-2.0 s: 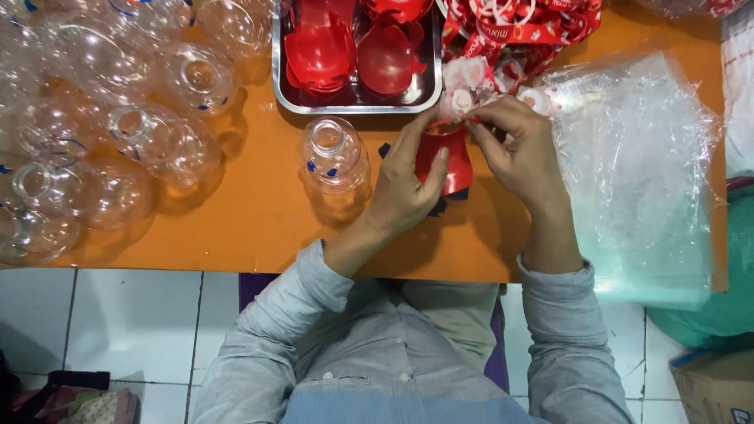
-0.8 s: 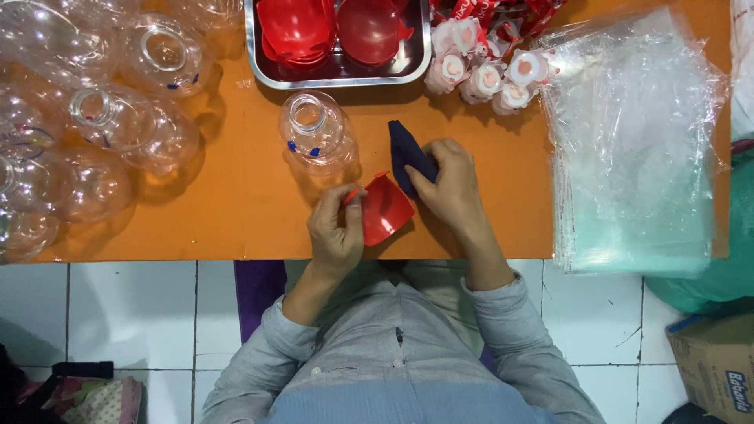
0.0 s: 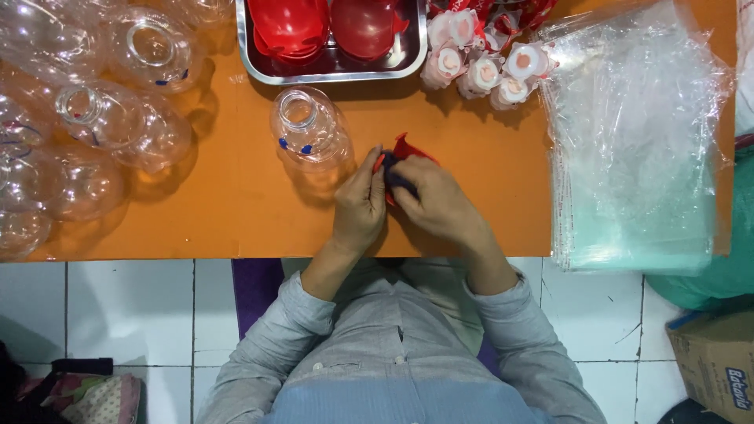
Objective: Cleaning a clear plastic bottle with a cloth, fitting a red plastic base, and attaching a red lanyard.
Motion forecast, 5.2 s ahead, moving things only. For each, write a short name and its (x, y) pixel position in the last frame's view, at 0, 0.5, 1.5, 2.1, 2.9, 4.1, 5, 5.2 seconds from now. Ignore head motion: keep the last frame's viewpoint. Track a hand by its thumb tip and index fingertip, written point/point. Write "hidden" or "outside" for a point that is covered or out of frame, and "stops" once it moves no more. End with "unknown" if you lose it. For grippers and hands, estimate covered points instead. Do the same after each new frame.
red plastic bottle base: (406, 172) (409, 170) (415, 177) (407, 180) (414, 173) (418, 184) stops
dark navy cloth: (401, 177) (404, 166) (400, 182) (400, 166) (393, 178) (400, 199) (412, 191) (407, 182)
left hand: (380, 170)/(382, 146) (381, 172)/(381, 167) (381, 176)/(382, 173) (384, 183)/(381, 185) (381, 181)/(383, 177) (384, 182)/(389, 182) (392, 188)/(394, 191) (394, 188)/(391, 195)
right hand: (393, 193)/(389, 180) (391, 182)/(397, 171) (396, 204)/(393, 202) (414, 153)/(414, 154) (392, 195)/(402, 193) (396, 195)/(398, 192) (435, 181)/(431, 176) (424, 173)/(423, 162)

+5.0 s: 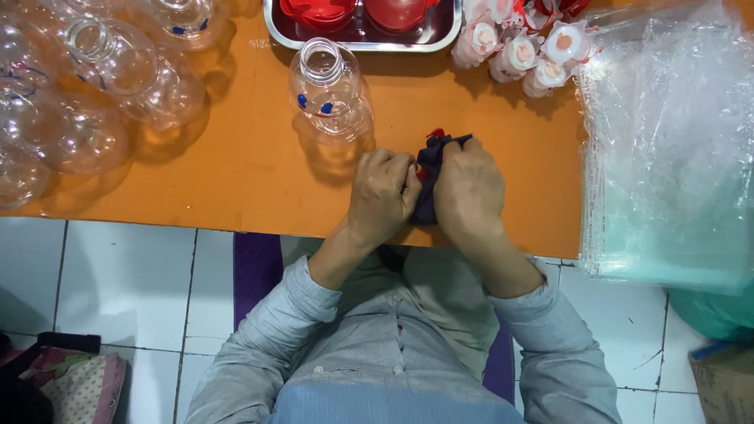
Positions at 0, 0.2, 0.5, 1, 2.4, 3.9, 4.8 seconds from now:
red plastic bottle base: (443, 165) (445, 168) (448, 173) (447, 168) (420, 162) (436, 186) (429, 185)
dark navy cloth: (434, 174) (430, 163) (422, 170) (442, 174) (444, 157) (459, 140) (452, 166)
left hand: (413, 168)/(414, 172) (415, 168)/(411, 177) (411, 163)/(412, 173) (407, 166)/(409, 150) (418, 175)/(438, 165) (427, 204)/(433, 214) (413, 192)/(438, 180)
right hand: (457, 168)/(454, 163) (447, 158)/(447, 146) (413, 208)/(426, 183) (423, 199)/(435, 179) (442, 173)/(449, 128) (462, 157)/(439, 134) (469, 187)/(463, 137)

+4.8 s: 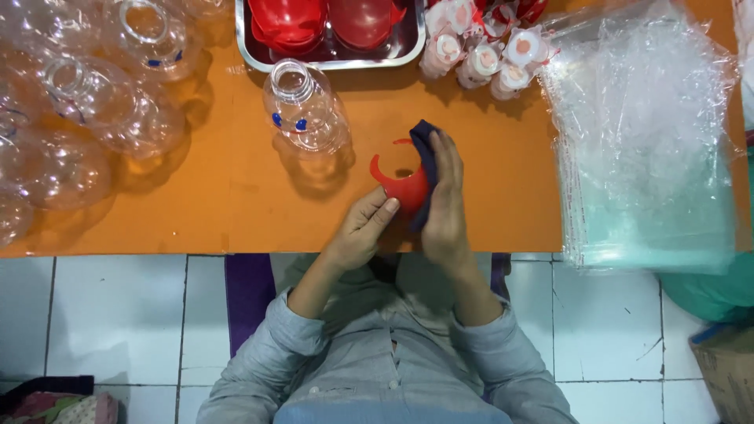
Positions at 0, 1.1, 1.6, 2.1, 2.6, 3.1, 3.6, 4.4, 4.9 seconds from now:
red plastic bottle base: (406, 187) (388, 170) (392, 169) (398, 179) (403, 184) (412, 170) (415, 178) (421, 189) (421, 190)
dark navy cloth: (425, 167) (395, 173) (396, 187) (421, 160) (424, 150) (395, 176) (394, 163) (464, 135) (446, 155)
left hand: (392, 196)/(414, 182) (364, 175)/(381, 167) (368, 172)/(386, 166) (385, 185)/(405, 165) (386, 191)/(409, 181) (395, 216)/(409, 232) (400, 211)/(414, 234) (404, 204)/(413, 222) (405, 199)/(423, 205)
right hand: (443, 185)/(434, 138) (377, 209)/(376, 169) (381, 231)/(376, 193) (426, 184)/(431, 145) (431, 179)/(428, 141) (399, 215)/(379, 182) (404, 220)/(390, 183) (512, 137)/(499, 176) (467, 176)/(460, 156)

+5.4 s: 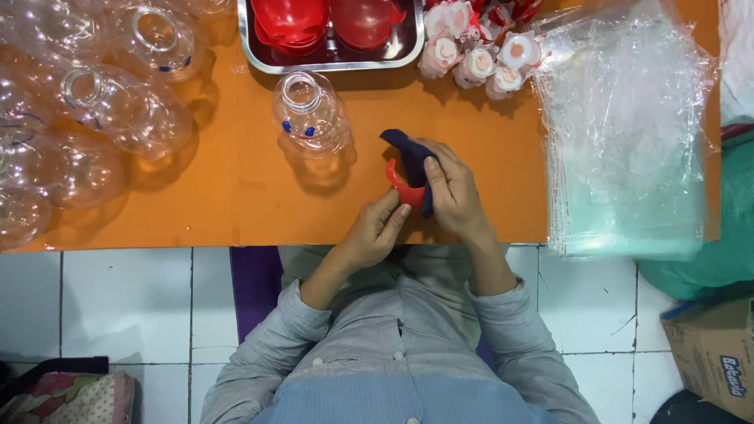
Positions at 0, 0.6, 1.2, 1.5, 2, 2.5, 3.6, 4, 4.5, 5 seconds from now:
red plastic bottle base: (410, 191) (405, 177) (402, 169) (401, 181) (389, 175) (389, 166) (395, 178) (389, 186) (382, 189) (382, 192)
dark navy cloth: (416, 163) (420, 179) (406, 188) (429, 156) (411, 160) (396, 173) (393, 228) (390, 199) (382, 194) (402, 174)
left hand: (402, 208)/(416, 209) (395, 195)/(417, 186) (397, 185)/(412, 176) (394, 191)/(410, 174) (377, 177)/(393, 173) (373, 177)/(391, 173) (371, 181)/(395, 158) (366, 171)/(401, 156) (362, 168)/(407, 155) (354, 167)/(394, 154)
right hand: (429, 158)/(408, 143) (392, 232)/(414, 183) (391, 237)/(404, 197) (428, 169)/(428, 132) (400, 179)/(403, 142) (379, 205)/(378, 168) (390, 202)/(373, 190) (381, 199)/(377, 197) (386, 193)/(380, 189) (408, 154)/(410, 156)

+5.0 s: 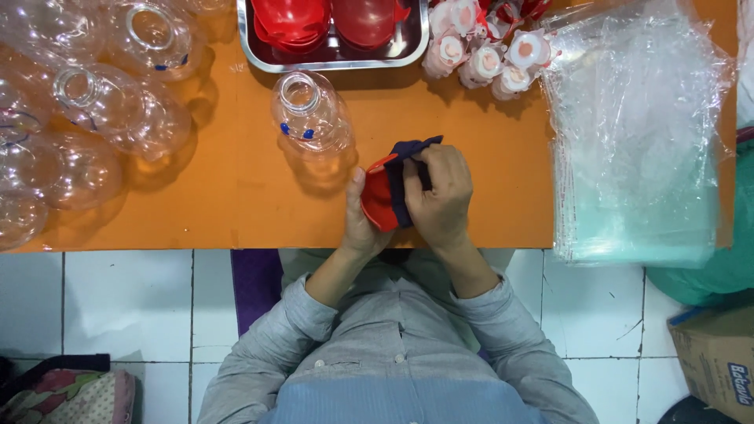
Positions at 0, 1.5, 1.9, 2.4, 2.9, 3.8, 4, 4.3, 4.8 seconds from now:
red plastic bottle base: (383, 194) (381, 188) (384, 188) (380, 188) (385, 185) (423, 185) (411, 176) (408, 165) (402, 160)
dark navy cloth: (404, 177) (394, 188) (394, 213) (389, 215) (388, 219) (457, 194) (439, 186) (409, 187) (404, 180)
left hand: (355, 169)/(397, 156) (357, 174)/(394, 160) (361, 173)/(402, 156) (359, 172)/(406, 159) (363, 175)/(408, 157) (393, 180)/(413, 180) (384, 171)/(409, 167) (380, 164)/(405, 174) (373, 167)/(400, 168)
right hand: (410, 157)/(412, 158) (405, 174)/(400, 164) (397, 206)/(390, 203) (385, 210)/(375, 203) (380, 206)/(369, 198) (465, 181)/(455, 186) (441, 188)/(445, 165) (391, 214)/(387, 185) (382, 212)/(380, 174)

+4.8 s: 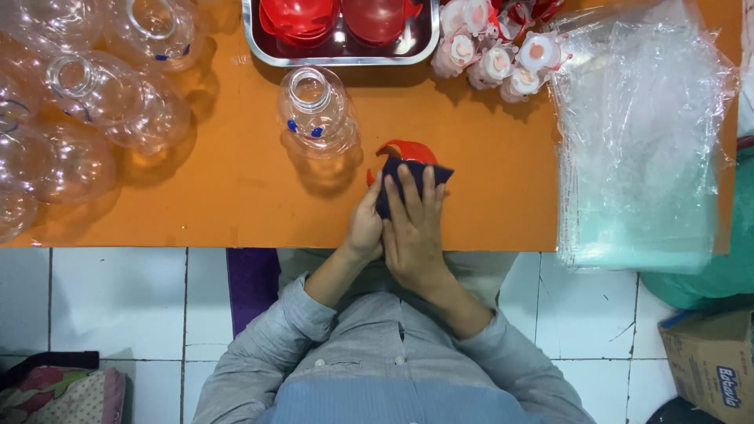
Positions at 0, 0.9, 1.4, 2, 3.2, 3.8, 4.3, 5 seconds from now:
red plastic bottle base: (406, 165) (396, 170) (401, 168) (396, 165) (404, 185) (415, 189) (424, 193) (437, 188)
dark navy cloth: (409, 185) (407, 167) (414, 190) (409, 180) (425, 199) (434, 192) (451, 197) (438, 212)
left hand: (377, 171)/(404, 172) (383, 172)/(410, 166) (372, 176)/(401, 171) (370, 171)/(400, 166) (417, 219)/(426, 185) (430, 244)/(444, 224) (430, 232)/(451, 205) (439, 233)/(449, 223)
right hand: (386, 217)/(384, 179) (403, 177)/(400, 142) (395, 216)/(392, 180) (389, 215)/(381, 178) (437, 200)/(439, 163) (408, 218)/(405, 200) (434, 231)/(446, 186) (417, 259)/(412, 210)

